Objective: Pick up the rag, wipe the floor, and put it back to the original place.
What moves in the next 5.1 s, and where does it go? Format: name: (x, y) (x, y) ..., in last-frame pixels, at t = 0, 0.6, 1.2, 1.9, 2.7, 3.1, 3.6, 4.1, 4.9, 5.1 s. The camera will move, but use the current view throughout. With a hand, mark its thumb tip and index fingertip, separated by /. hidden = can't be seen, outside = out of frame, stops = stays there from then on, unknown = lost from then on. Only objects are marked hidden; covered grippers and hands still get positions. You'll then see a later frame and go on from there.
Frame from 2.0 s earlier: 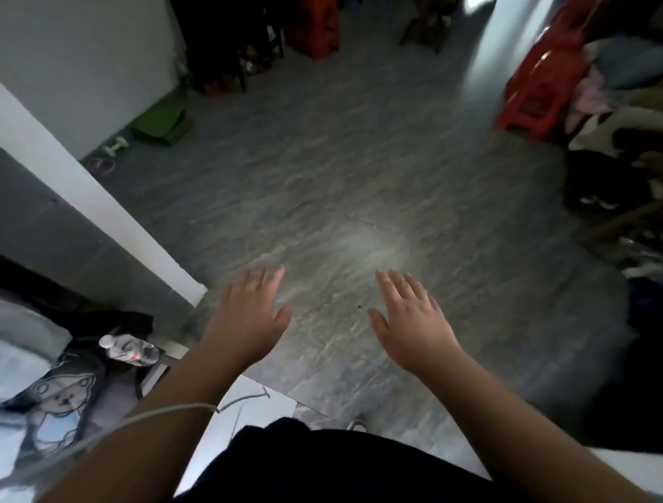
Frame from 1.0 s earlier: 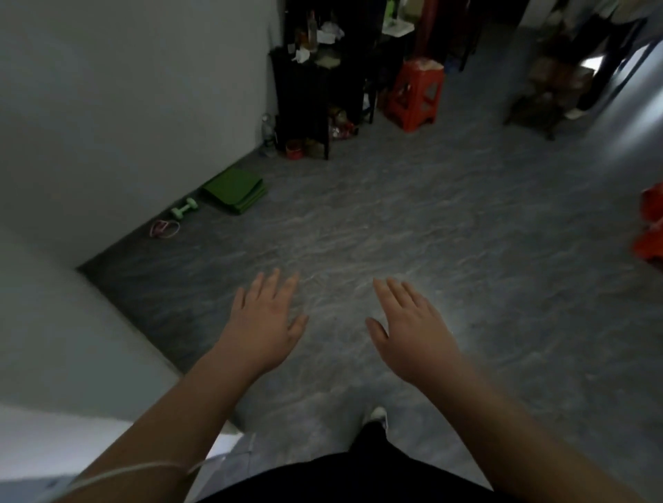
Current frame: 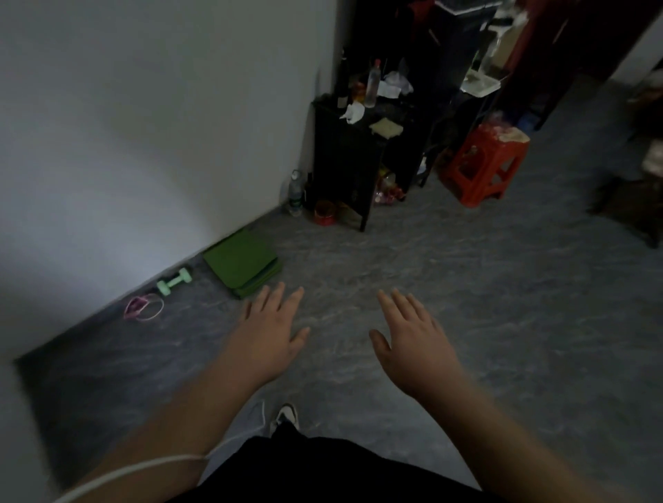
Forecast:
olive-green rag: (386, 128) (386, 128) (386, 128) (386, 124) (385, 133) (405, 110) (459, 135) (525, 247) (556, 440) (532, 501)
left hand: (308, 323)/(299, 282) (354, 162)/(351, 142) (384, 103)/(381, 90) (377, 109)/(377, 107) (382, 115)/(379, 119) (401, 95)/(405, 90) (457, 113)/(472, 113) (544, 199)/(546, 204) (617, 432)/(615, 411) (607, 490)/(608, 458)
right hand: (371, 326)/(385, 286) (383, 167)/(395, 149) (410, 100)/(415, 88) (394, 108)/(398, 103) (396, 113)/(397, 112) (414, 88)/(415, 89) (471, 103)/(475, 100) (556, 215)/(563, 212) (558, 415)/(586, 452) (512, 456)/(520, 493)

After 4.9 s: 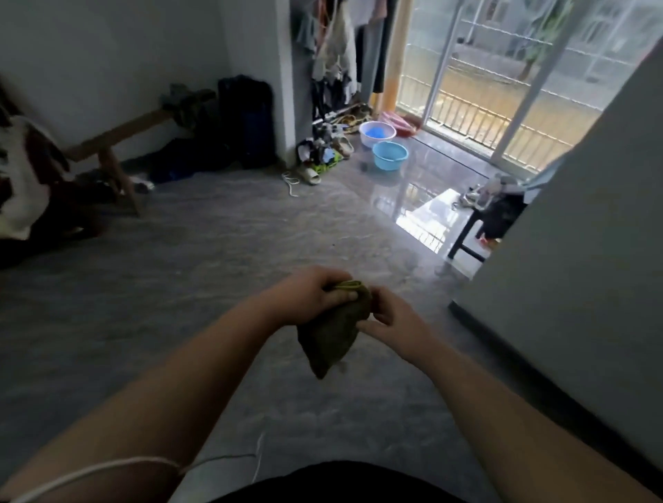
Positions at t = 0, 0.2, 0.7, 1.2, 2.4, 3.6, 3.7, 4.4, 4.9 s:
olive-green rag: (334, 326) (379, 287) (454, 206) (425, 168) (393, 255) (390, 263) (390, 262) (398, 240) (402, 228)
left hand: (355, 294)/(357, 301) (395, 266)/(397, 273) (427, 187)/(433, 188) (386, 168)/(391, 170) (376, 260)/(378, 260) (389, 274)/(387, 267) (390, 274)/(388, 266) (397, 246)/(399, 240) (401, 234)/(403, 227)
right hand: (356, 325)/(355, 300) (386, 314)/(386, 298) (465, 253)/(469, 256) (453, 181)/(448, 183) (406, 258)/(408, 262) (393, 273)/(392, 265) (393, 272)/(392, 265) (398, 249)/(402, 243) (402, 234)/(406, 228)

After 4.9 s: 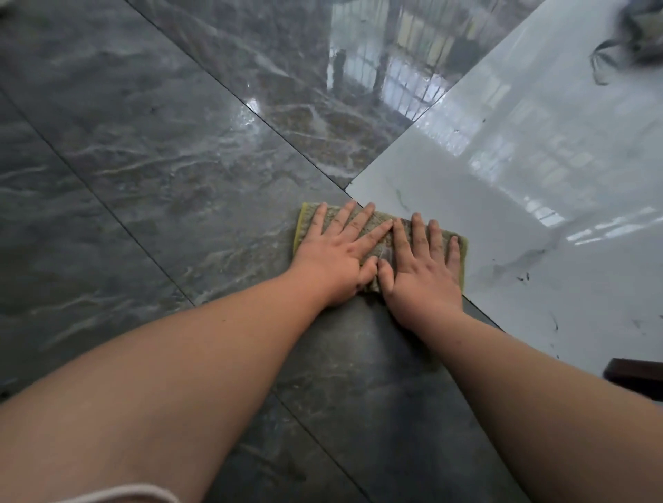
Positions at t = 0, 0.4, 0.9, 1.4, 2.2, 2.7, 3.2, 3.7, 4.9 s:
olive-green rag: (380, 250) (364, 281) (252, 394) (156, 484) (148, 348) (136, 227) (127, 169) (132, 166) (103, 254)
left hand: (377, 257)/(388, 216) (360, 289)/(369, 247) (247, 409)/(251, 356) outside/(150, 441) (148, 364)/(133, 316) (136, 238)/(124, 200) (128, 179)/(120, 143) (135, 180)/(125, 141) (103, 273)/(90, 228)
right hand: (383, 260)/(400, 220) (366, 294)/(382, 250) (254, 412)/(271, 352) outside/(166, 431) (154, 362)/(160, 308) (139, 237)/(143, 195) (129, 178)/(135, 140) (137, 179)/(146, 142) (109, 266)/(116, 221)

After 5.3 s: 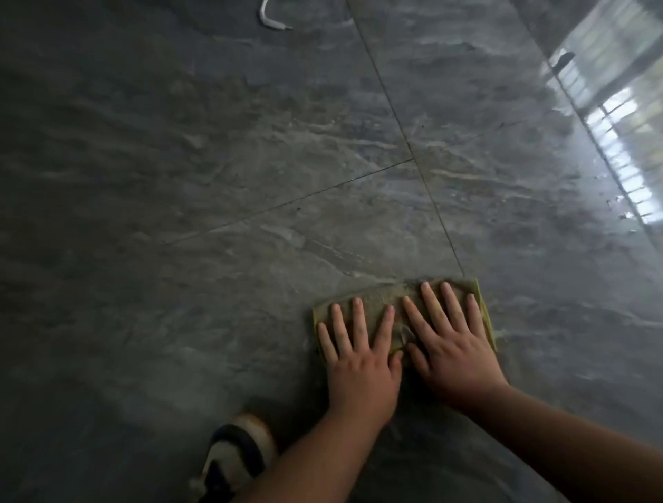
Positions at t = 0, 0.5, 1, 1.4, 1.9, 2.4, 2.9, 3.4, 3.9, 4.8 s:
olive-green rag: (401, 323) (381, 237) (523, 266) (637, 321) (502, 363) (464, 369) (399, 258) (372, 167) (365, 108) (467, 249)
left hand: (400, 355)/(385, 308) (382, 251)/(369, 209) (527, 283)/(532, 236) (634, 342)/outside (498, 388)/(519, 342) (457, 385)/(455, 336) (391, 278)/(378, 238) (367, 178)/(358, 138) (360, 115)/(355, 77) (462, 260)/(463, 215)
right hand: (409, 344)/(409, 299) (389, 247)/(391, 209) (533, 281)/(551, 243) (643, 347)/outside (500, 393)/(529, 352) (460, 384)/(485, 338) (401, 265)/(408, 223) (372, 171)/(377, 133) (365, 107)/(371, 73) (468, 262)/(483, 223)

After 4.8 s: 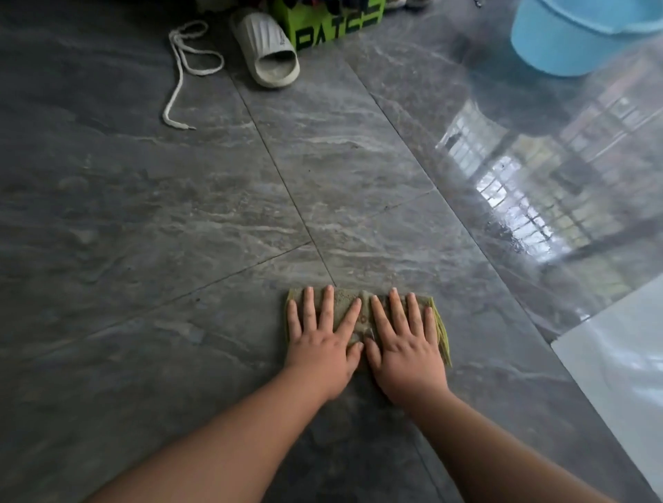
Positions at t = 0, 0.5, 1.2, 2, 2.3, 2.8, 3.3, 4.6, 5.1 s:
olive-green rag: (365, 325) (380, 322) (372, 203) (360, 211) (330, 252) (277, 244) (268, 187) (271, 154) (270, 156)
left hand: (362, 337)/(356, 293) (377, 328)/(375, 287) (369, 206)/(363, 176) (355, 218)/(352, 187) (326, 264)/(319, 229) (273, 254)/(262, 220) (263, 192)/(258, 163) (268, 164)/(265, 134) (266, 163)/(263, 143)
right hand: (368, 337)/(377, 297) (382, 339)/(398, 302) (375, 210)/(382, 181) (359, 221)/(374, 191) (330, 266)/(344, 231) (276, 258)/(287, 221) (264, 198)/(277, 167) (264, 163)/(281, 138) (281, 160)/(285, 141)

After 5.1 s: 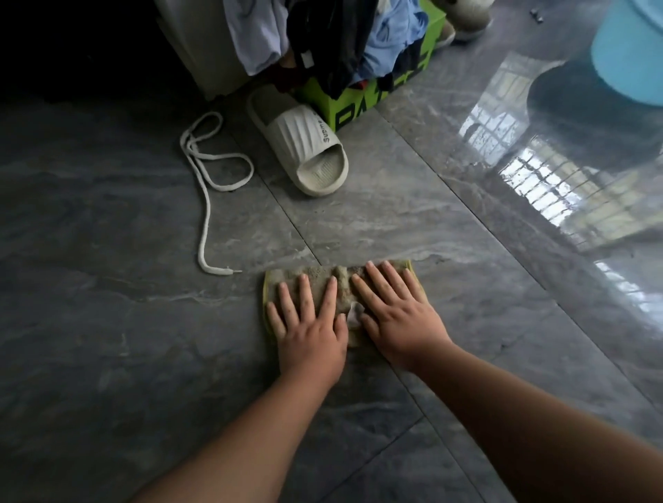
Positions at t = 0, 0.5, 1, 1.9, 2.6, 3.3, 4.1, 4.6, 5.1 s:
olive-green rag: (344, 302) (397, 259) (480, 210) (493, 260) (480, 398) (633, 328) (434, 393) (406, 392) (413, 393)
left hand: (342, 315)/(329, 279) (391, 259)/(400, 226) (477, 212)/(489, 184) (480, 273)/(493, 237) (461, 423)/(482, 381) (625, 345)/(652, 313) (419, 421)/(432, 371) (373, 367)/(391, 335) (358, 339)/(353, 336)
right hand: (362, 311)/(358, 276) (409, 278)/(431, 248) (490, 227)/(515, 204) (502, 285)/(528, 255) (480, 437)/(527, 416) (636, 363)/outside (440, 437)/(468, 394) (467, 410)/(475, 373) (497, 405)/(495, 391)

